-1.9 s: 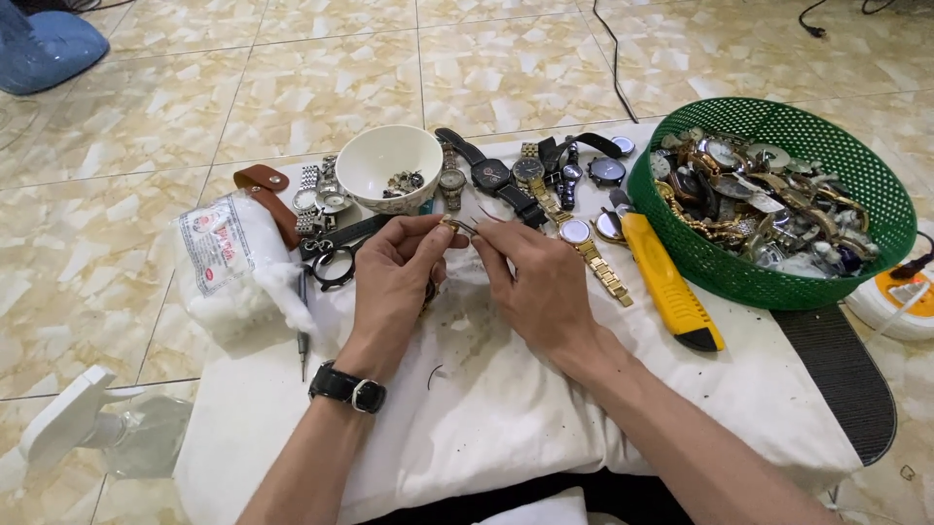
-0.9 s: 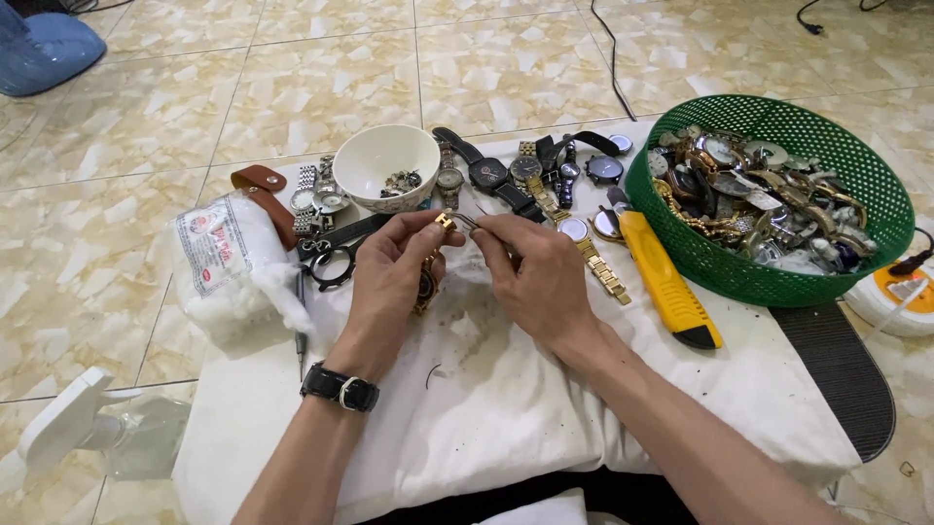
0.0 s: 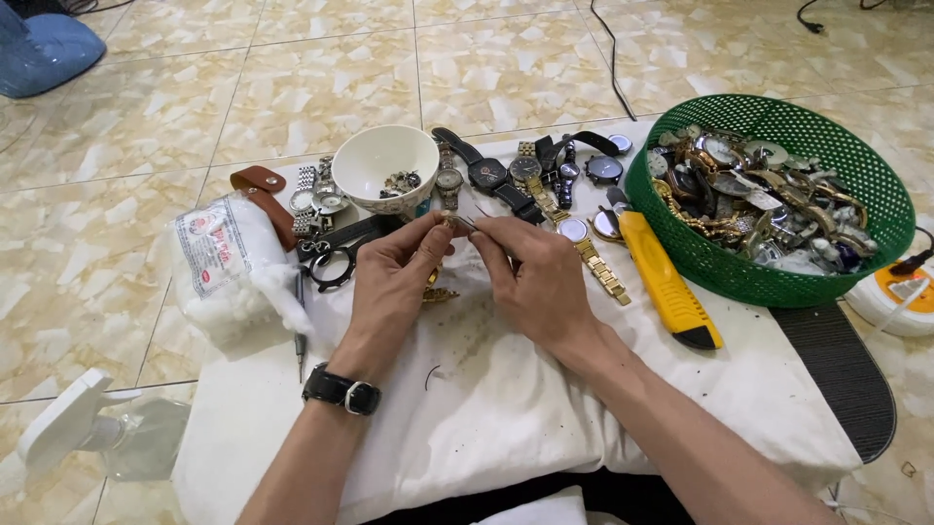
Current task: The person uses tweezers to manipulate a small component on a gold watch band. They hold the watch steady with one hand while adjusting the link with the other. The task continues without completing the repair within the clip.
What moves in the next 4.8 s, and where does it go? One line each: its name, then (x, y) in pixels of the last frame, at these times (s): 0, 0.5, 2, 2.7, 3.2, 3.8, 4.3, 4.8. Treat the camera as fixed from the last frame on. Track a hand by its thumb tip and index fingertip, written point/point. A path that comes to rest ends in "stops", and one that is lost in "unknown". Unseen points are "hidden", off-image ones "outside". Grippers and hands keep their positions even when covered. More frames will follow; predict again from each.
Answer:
gold link-band watch: (433, 274) (450, 273) stops

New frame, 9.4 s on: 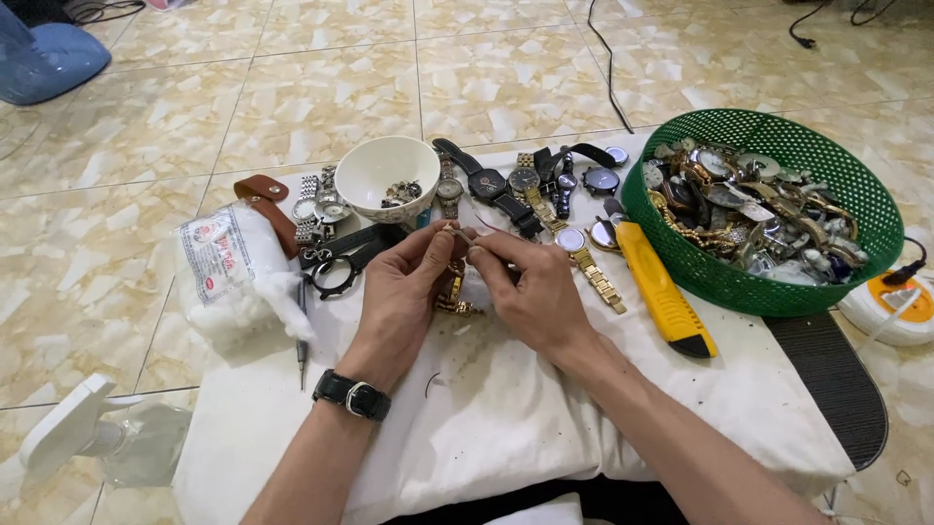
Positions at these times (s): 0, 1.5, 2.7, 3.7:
left hand: (444, 236)/(454, 223) (430, 226)/(425, 210) (442, 234)/(422, 215) (424, 233)/(420, 213)

